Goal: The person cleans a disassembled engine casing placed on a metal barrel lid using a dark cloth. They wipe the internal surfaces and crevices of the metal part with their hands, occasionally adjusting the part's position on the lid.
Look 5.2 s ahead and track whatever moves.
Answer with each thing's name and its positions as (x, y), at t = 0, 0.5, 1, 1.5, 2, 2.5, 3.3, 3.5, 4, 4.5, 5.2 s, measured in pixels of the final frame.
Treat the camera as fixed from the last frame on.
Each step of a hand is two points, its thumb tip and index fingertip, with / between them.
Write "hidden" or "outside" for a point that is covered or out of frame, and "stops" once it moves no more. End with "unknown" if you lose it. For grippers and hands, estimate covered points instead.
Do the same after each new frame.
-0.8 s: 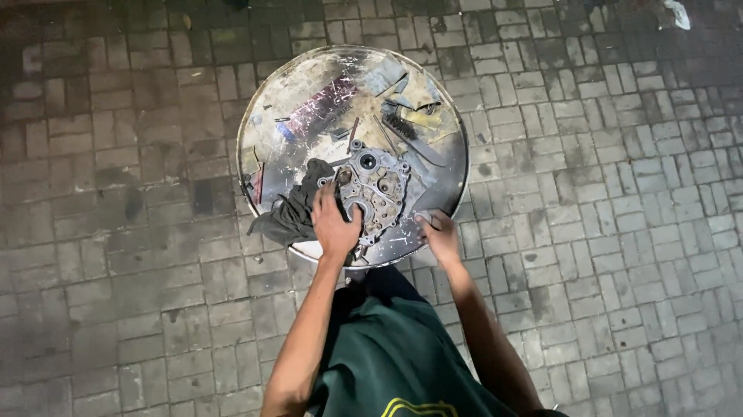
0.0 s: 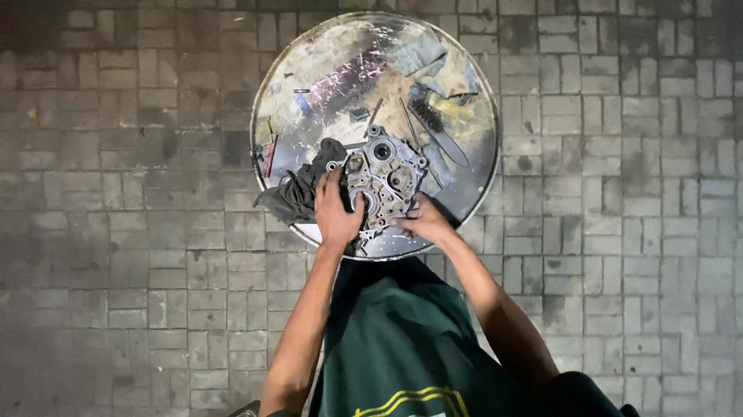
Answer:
small gray sandpaper piece: (410, 208) (416, 200) (412, 205) (419, 200) (413, 208) (417, 203) (413, 211) (404, 224) (417, 220) (403, 220) (403, 221)
right hand: (398, 221)/(415, 197) (402, 215)/(413, 189) (397, 218)/(412, 192) (404, 215)/(423, 185) (402, 218)/(416, 193) (405, 214)/(423, 189) (405, 215)/(418, 191) (391, 228)/(406, 205) (409, 215)/(412, 211) (396, 221)/(398, 229) (397, 221)/(398, 232)

